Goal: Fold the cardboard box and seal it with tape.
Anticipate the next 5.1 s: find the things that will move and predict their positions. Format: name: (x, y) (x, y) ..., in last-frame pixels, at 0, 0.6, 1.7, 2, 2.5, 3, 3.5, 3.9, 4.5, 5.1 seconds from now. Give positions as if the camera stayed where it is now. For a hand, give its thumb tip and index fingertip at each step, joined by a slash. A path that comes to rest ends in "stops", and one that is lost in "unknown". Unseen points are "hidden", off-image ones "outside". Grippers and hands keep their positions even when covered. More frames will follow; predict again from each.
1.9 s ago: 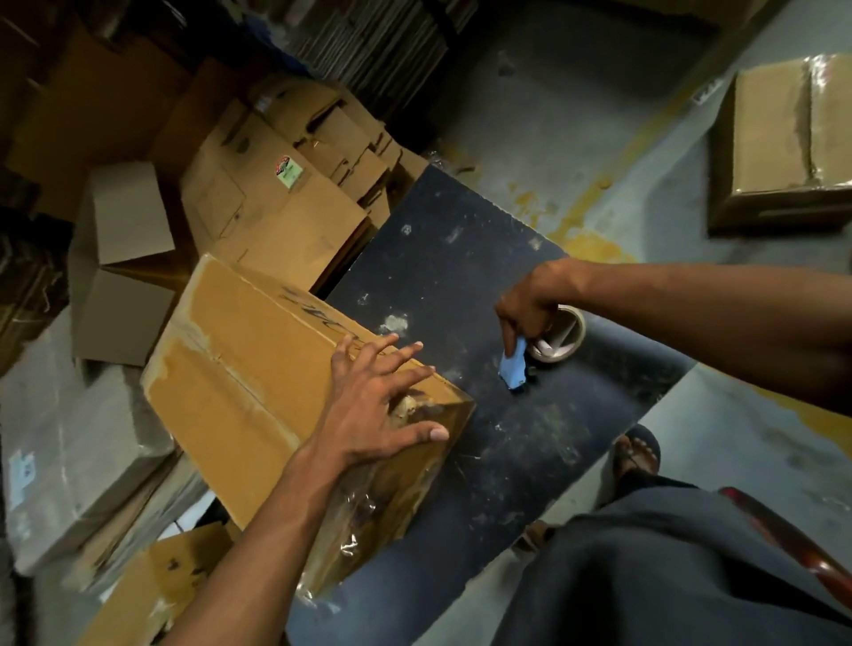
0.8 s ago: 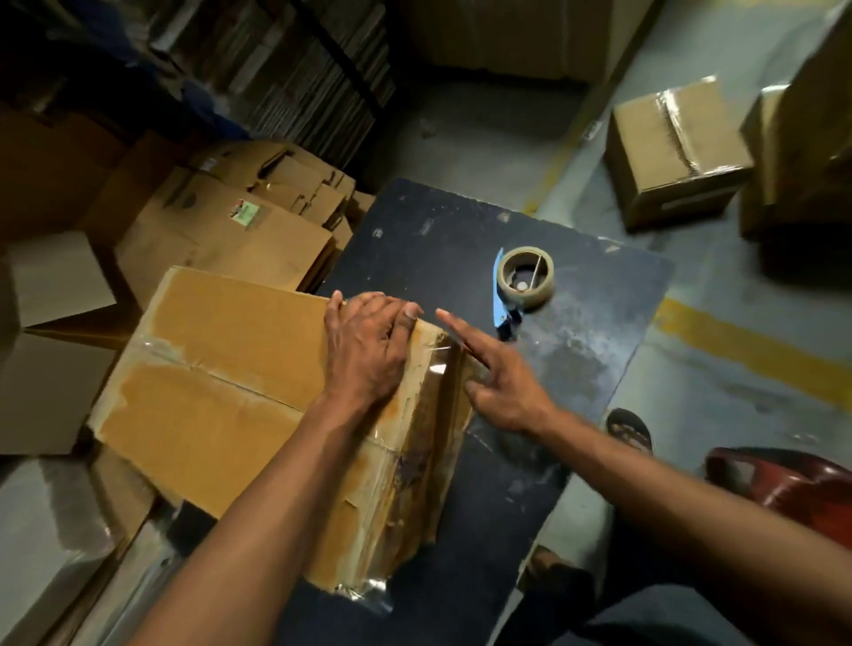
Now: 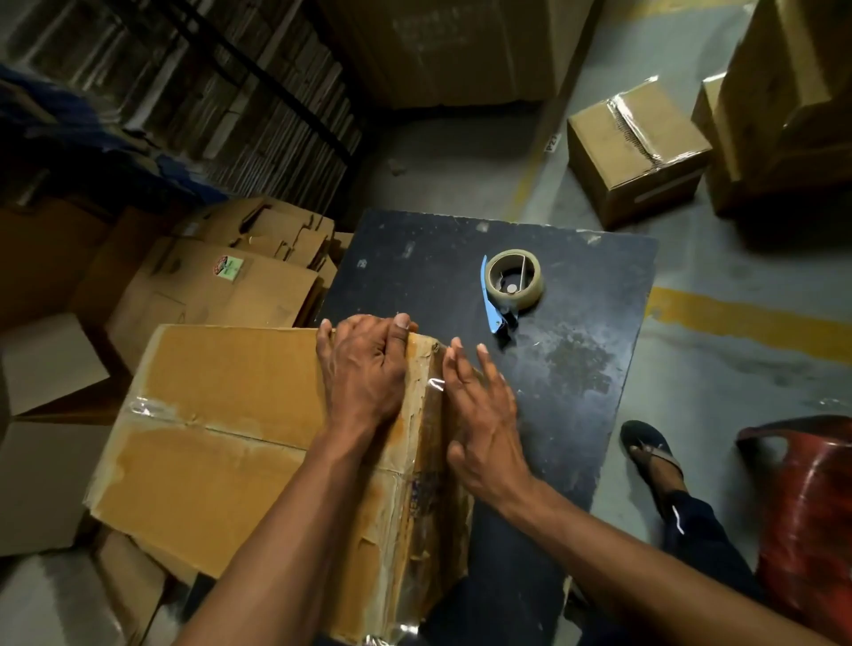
narrow orange-brown taped cardboard box: (293, 466) (299, 451) (298, 468) (292, 474) (268, 455) (262, 472) (268, 477) (262, 479) (266, 469) (265, 461)
left hand: (396, 318)/(406, 335) (399, 316)/(409, 330) (396, 319)/(408, 330) (371, 337)/(373, 316) (336, 549)/(330, 500) (392, 611)/(342, 507) (380, 583)/(346, 509) (378, 582)/(344, 507) (395, 562)/(327, 503) (408, 601)/(332, 504)
right hand: (456, 433)/(452, 351) (426, 347)/(423, 334) (429, 387)/(425, 294) (451, 427)/(458, 318) (385, 400)/(374, 305) (375, 486)/(346, 376) (389, 539)/(342, 428) (377, 550)/(334, 440) (403, 532)/(348, 470) (397, 564)/(348, 470)

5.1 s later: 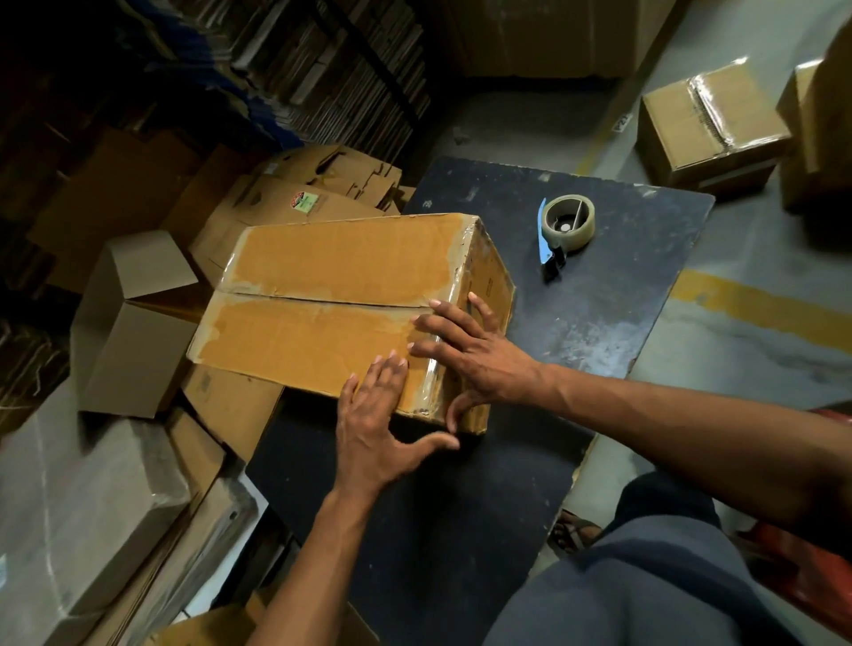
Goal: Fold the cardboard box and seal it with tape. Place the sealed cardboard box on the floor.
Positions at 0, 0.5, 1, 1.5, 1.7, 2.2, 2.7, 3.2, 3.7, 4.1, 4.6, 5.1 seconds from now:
narrow orange-brown taped cardboard box: (353, 316) (348, 318) (348, 315) (347, 322) (342, 325) (357, 309) (361, 282) outside outside (766, 51) (747, 59) (750, 63)
left hand: (451, 432)/(399, 359) (441, 410)/(403, 361) (430, 394)/(420, 363) (422, 393)/(418, 365) (348, 359)/(342, 344) (273, 364)/(261, 406) (260, 303)/(270, 325) outside outside (737, 27)/(718, 35) (737, 58)/(697, 62) (760, 88)/(736, 101)
right hand: (442, 417)/(412, 339) (427, 404)/(413, 342) (434, 386)/(413, 340) (427, 379)/(408, 348) (390, 323)/(395, 315) (333, 234)/(334, 218) (321, 179)/(335, 180) outside outside outside (797, 30)/(807, 27) (822, 50)/(819, 58)

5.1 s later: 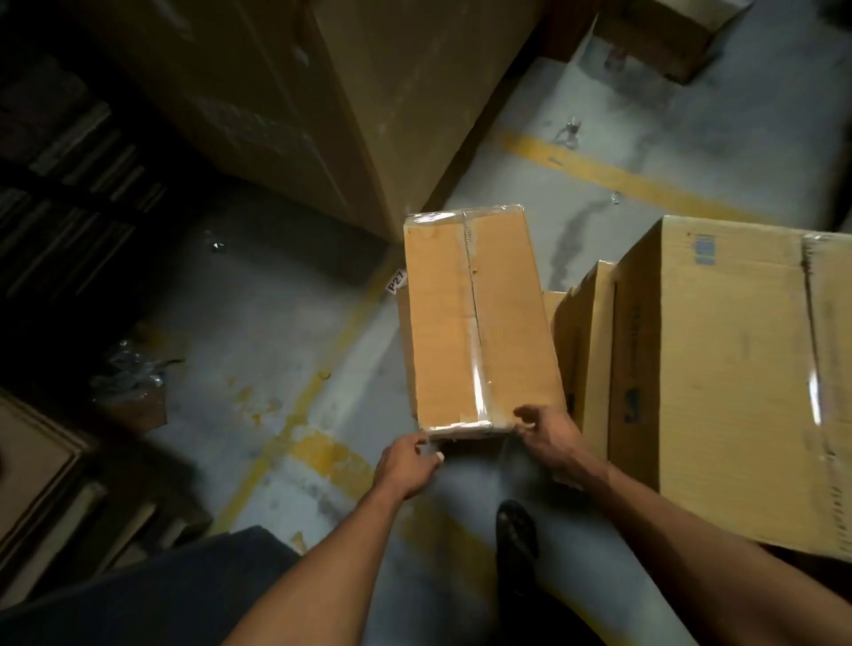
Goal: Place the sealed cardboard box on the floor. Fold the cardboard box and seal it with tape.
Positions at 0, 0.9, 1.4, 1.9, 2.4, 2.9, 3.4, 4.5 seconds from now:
left hand: (441, 461)/(425, 448) outside unknown
right hand: (510, 427)/(513, 417) outside unknown

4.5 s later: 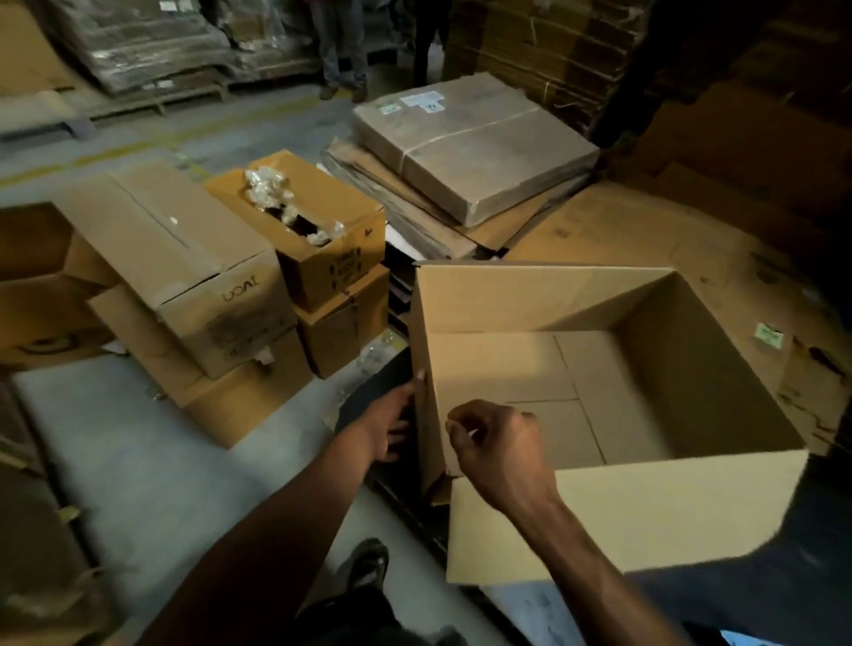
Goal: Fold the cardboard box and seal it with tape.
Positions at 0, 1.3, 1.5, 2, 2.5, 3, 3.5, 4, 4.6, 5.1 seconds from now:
wide cardboard box with pale inner flaps: (599, 406) (555, 448) (528, 431) (535, 443) (540, 450) (537, 451) (588, 454) (550, 445) (537, 411) (537, 428)
left hand: (428, 370)/(417, 402) (551, 419)/(528, 382) (561, 460)/(523, 414) (569, 461)/(538, 428) (582, 461)/(557, 407) (677, 606)/(667, 525) outside/(765, 634) (717, 513)/(714, 504) (692, 473)/(680, 457) (726, 480)/(726, 435)
right hand: (456, 423)/(450, 415) (572, 469)/(569, 459) (772, 553)/(764, 554) (799, 597)/(785, 598) (747, 604)/(732, 562) outside/(800, 636) outside (839, 485)/(796, 495) (744, 368)/(744, 357) (795, 460)/(774, 419)

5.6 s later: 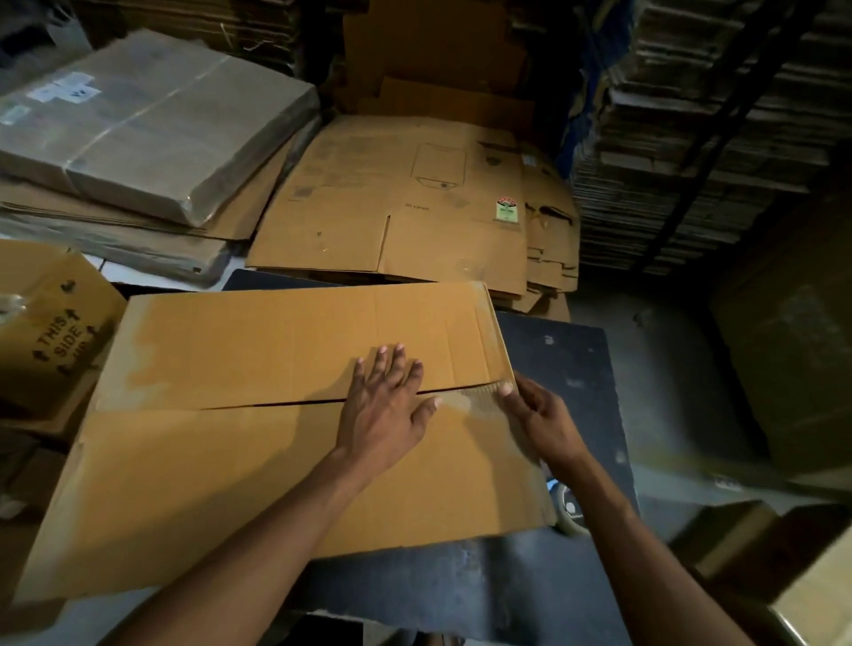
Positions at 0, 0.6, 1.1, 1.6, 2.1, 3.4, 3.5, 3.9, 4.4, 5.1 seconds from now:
wide cardboard box with pale inner flaps: (300, 426) (318, 413) (348, 409) (389, 404) (434, 402) (435, 399) (435, 399) (435, 399) (421, 392) (428, 398)
blue tape dispenser with tape roll: (568, 506) (589, 498) (479, 357) (271, 341) (296, 332) (275, 356) (272, 357) (261, 362) (255, 361) (263, 350)
left hand: (436, 396)/(414, 361) (460, 399)/(432, 355) (335, 399)/(326, 348) (207, 354)/(195, 318) (197, 294)/(249, 326) (201, 354)/(207, 363) (206, 358)/(213, 368) (234, 368)/(235, 374) (215, 379)/(230, 379) (281, 415)/(246, 330)
right hand: (501, 384)/(492, 379) (583, 477)/(579, 465) (502, 366)/(486, 320) (313, 360)/(299, 312) (330, 356)/(323, 298) (307, 371)/(292, 315) (307, 374)/(291, 318) (299, 380)/(284, 321) (290, 389)/(283, 324) (301, 368)/(271, 333)

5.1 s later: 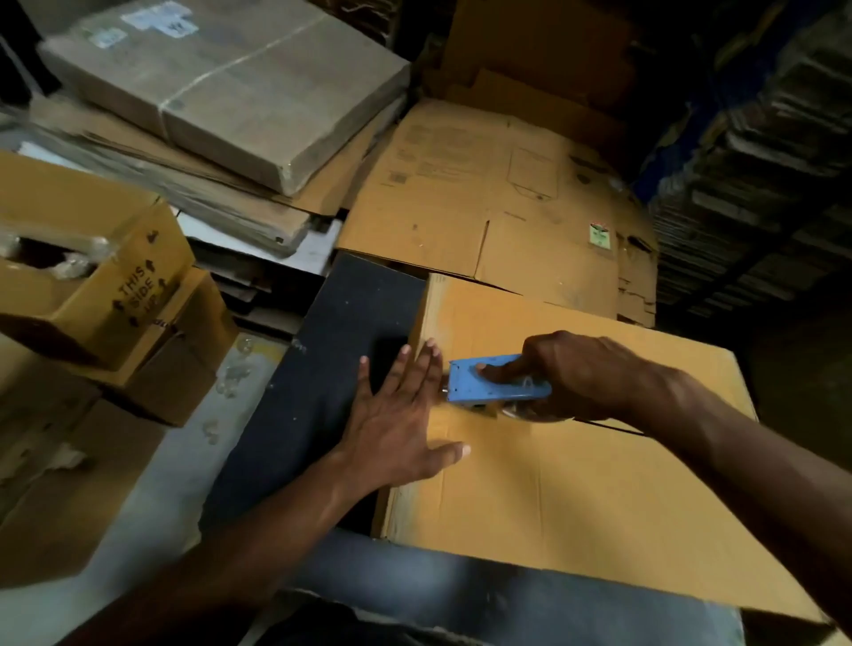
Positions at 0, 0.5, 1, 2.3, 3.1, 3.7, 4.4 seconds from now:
wide cardboard box with pale inner flaps: (586, 440) (578, 445) (579, 442) (559, 448) (554, 451) (552, 452) (551, 460)
blue tape dispenser with tape roll: (501, 386) (558, 415) (552, 411) (524, 410) (619, 448) (640, 460) (647, 462)
left hand: (469, 443)/(433, 346) (484, 449)/(442, 357) (504, 457)/(456, 378) (498, 462)/(467, 376) (497, 472)/(472, 384) (582, 502)/(541, 410) (609, 500)/(541, 407)
right hand: (512, 403)/(477, 359) (573, 429)/(537, 381) (569, 426)/(537, 377) (538, 415)/(509, 375) (648, 465)/(605, 415) (659, 474)/(622, 426) (658, 474)/(624, 426)

